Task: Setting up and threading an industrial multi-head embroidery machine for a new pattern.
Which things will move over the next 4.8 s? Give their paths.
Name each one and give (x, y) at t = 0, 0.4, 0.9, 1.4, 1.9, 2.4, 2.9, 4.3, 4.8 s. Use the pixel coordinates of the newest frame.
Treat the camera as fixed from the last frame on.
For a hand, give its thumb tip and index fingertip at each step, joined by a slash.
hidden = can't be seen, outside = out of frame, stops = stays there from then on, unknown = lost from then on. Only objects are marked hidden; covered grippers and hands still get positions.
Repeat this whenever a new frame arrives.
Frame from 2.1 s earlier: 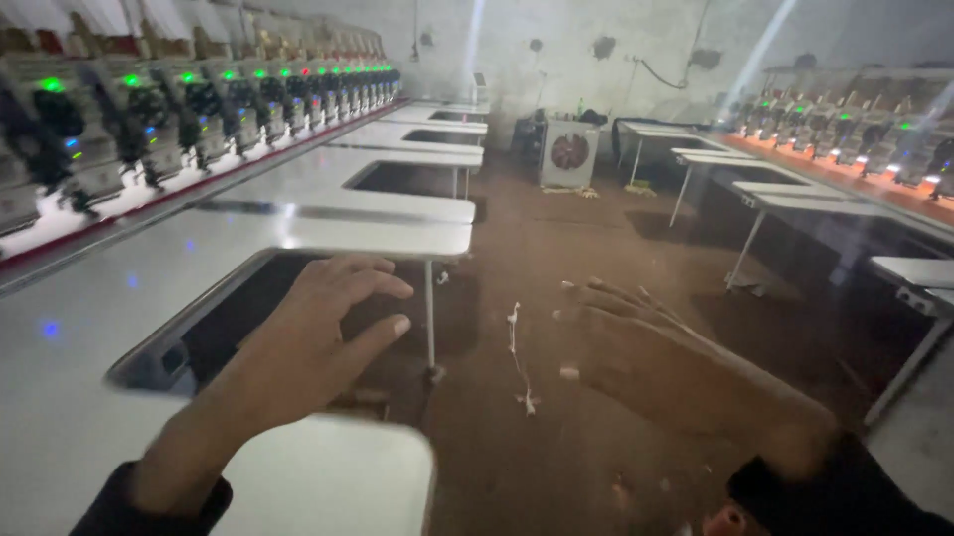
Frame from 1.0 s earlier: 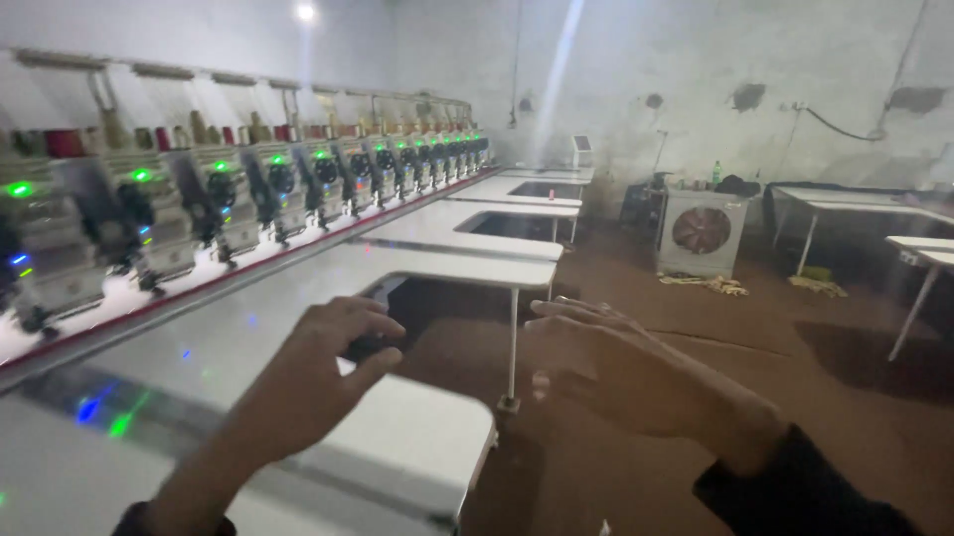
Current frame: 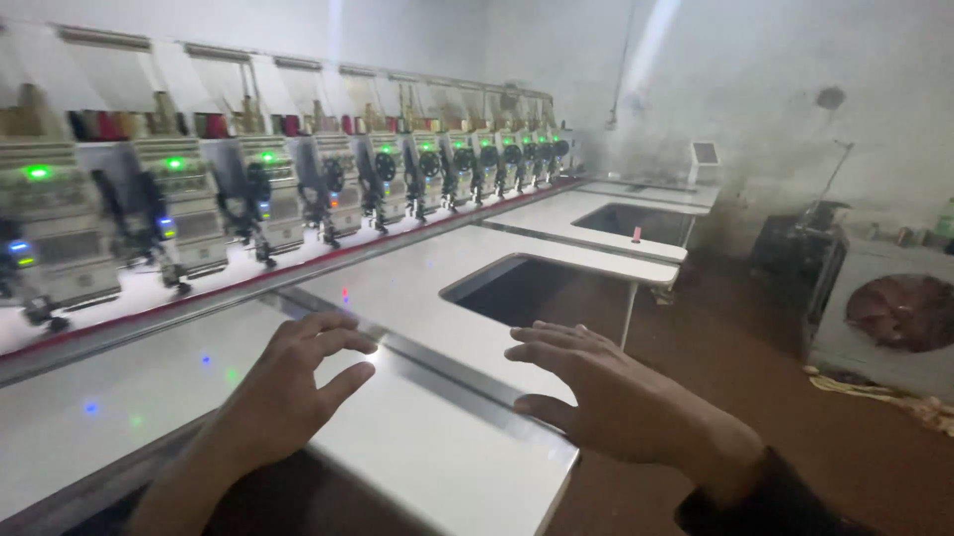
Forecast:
left hand: (374, 370)/(382, 348) (467, 280)/(464, 267) (489, 241)/(481, 238) (440, 213)/(434, 213) (374, 206)/(369, 204) (331, 204)/(325, 200) (311, 218)/(310, 221) (313, 209)/(310, 209) (317, 210)/(320, 214)
right hand: (522, 404)/(508, 351) (552, 289)/(537, 260) (539, 236)/(523, 224) (475, 205)/(462, 199) (404, 198)/(397, 198) (353, 214)/(344, 210) (329, 218)/(325, 220) (321, 214)/(319, 216) (317, 200)/(314, 205)

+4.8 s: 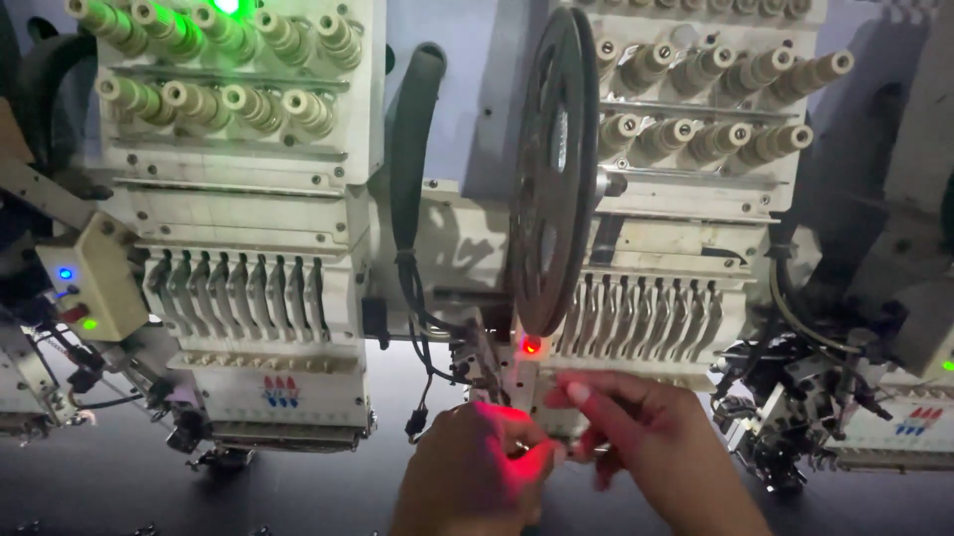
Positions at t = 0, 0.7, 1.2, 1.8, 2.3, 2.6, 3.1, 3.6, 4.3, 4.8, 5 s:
thin embroidery thread: hidden (537, 443) (550, 405) (558, 376) (554, 380) (555, 379) (558, 379) (556, 379) (552, 388) (558, 382) (558, 382)
left hand: (547, 449)/(549, 475) (534, 441)/(533, 487) (545, 409)/(556, 411) (542, 384)/(545, 388) (544, 380)/(540, 389) (544, 386)/(541, 387) (545, 385)/(543, 383) (544, 384)/(546, 379) (550, 392)/(543, 402) (547, 391)/(538, 395) (547, 391)/(536, 397)
right hand: (577, 385)/(557, 394) (556, 457)/(507, 421) (565, 411)/(553, 405) (576, 378)/(567, 375) (573, 383)/(566, 375) (575, 385)/(565, 375) (574, 384)/(565, 373) (575, 381)/(567, 370) (564, 387)/(556, 380) (587, 387)/(578, 375) (586, 391)/(579, 379)

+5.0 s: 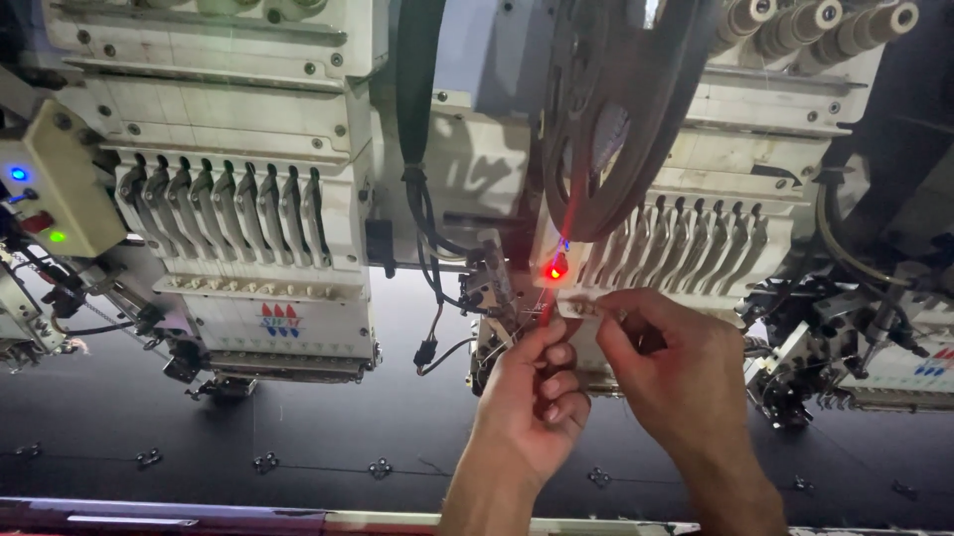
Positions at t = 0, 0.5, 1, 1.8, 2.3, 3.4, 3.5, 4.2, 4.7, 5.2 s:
thin embroidery thread: (577, 314) (576, 310) (572, 313) (549, 389) (557, 369) (552, 388) (556, 398) (540, 399) (543, 400) (553, 371)
left hand: (563, 324)/(552, 330) (564, 318)/(555, 327) (561, 314)/(558, 323) (539, 400)/(523, 403) (534, 383)/(521, 395) (558, 387)/(550, 421) (554, 397)/(545, 435) (538, 408)/(515, 439) (543, 404)/(538, 404) (536, 384)/(524, 393)
right hand: (608, 322)/(600, 311) (601, 319)/(595, 311) (593, 326)/(582, 311) (560, 386)/(553, 387) (584, 360)/(576, 365) (575, 468)/(561, 476) (581, 419)/(551, 418) (556, 435)/(533, 414) (549, 402)/(551, 403) (581, 364)/(566, 362)

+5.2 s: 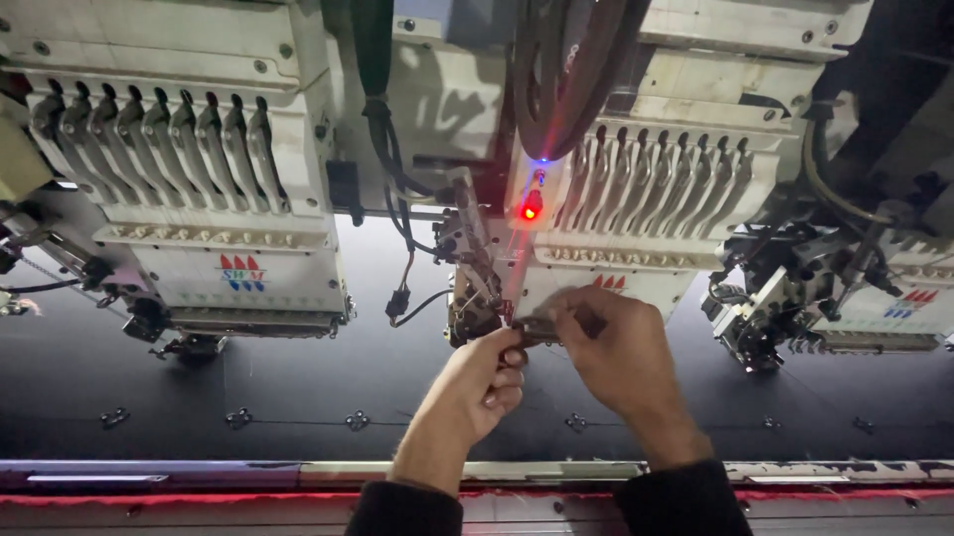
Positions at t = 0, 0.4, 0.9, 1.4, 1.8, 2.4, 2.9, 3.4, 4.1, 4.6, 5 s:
thin embroidery thread: (535, 323) (534, 323) (520, 335) (518, 356) (519, 356) (521, 356) (523, 355) (523, 355) (532, 356) (515, 357) (513, 367)
left hand: (518, 337)/(506, 347) (518, 336)/(503, 346) (513, 351)/(510, 363) (501, 349)/(505, 352) (510, 348)/(515, 349) (513, 346)/(520, 342) (510, 354)/(524, 345) (512, 353)/(524, 346) (522, 348)/(519, 337) (419, 332)/(421, 309) (493, 357)/(467, 387)
right hand: (563, 315)/(548, 314) (560, 314)/(547, 311) (539, 328)/(527, 317) (527, 359)/(528, 362) (530, 361)/(533, 361) (535, 359)/(538, 359) (527, 354)/(532, 364) (527, 351)/(534, 365) (538, 361)/(535, 342) (525, 364)/(522, 351) (534, 364)/(525, 348)

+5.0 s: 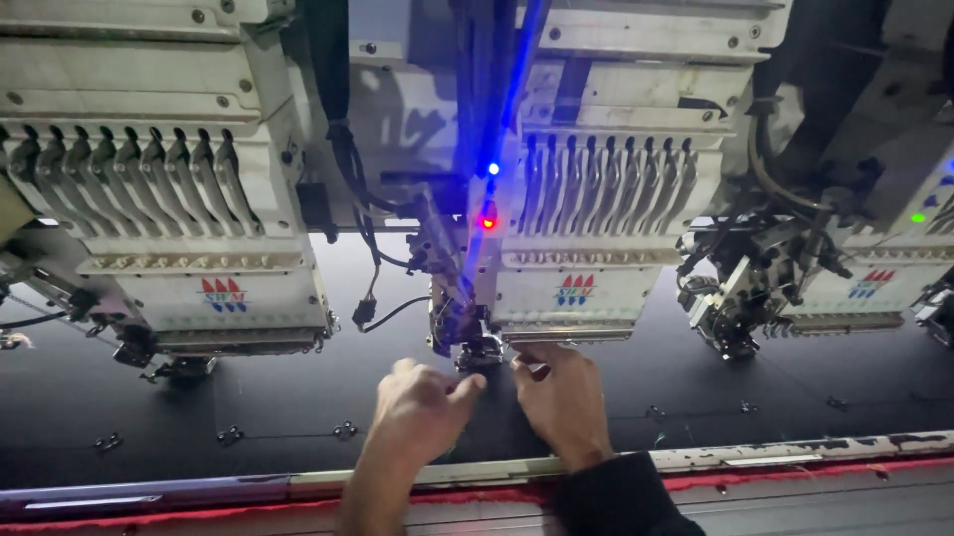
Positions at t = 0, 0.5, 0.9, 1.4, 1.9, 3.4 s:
left hand: (476, 360)/(454, 390) (475, 380)/(481, 405) (486, 392)/(490, 409) (480, 377)/(491, 392) (492, 374)/(499, 387) (479, 365)/(494, 355)
right hand: (518, 364)/(509, 349) (518, 369)/(507, 361) (505, 347)/(515, 351) (522, 343)/(511, 357) (522, 342)/(506, 342) (514, 375)/(515, 380)

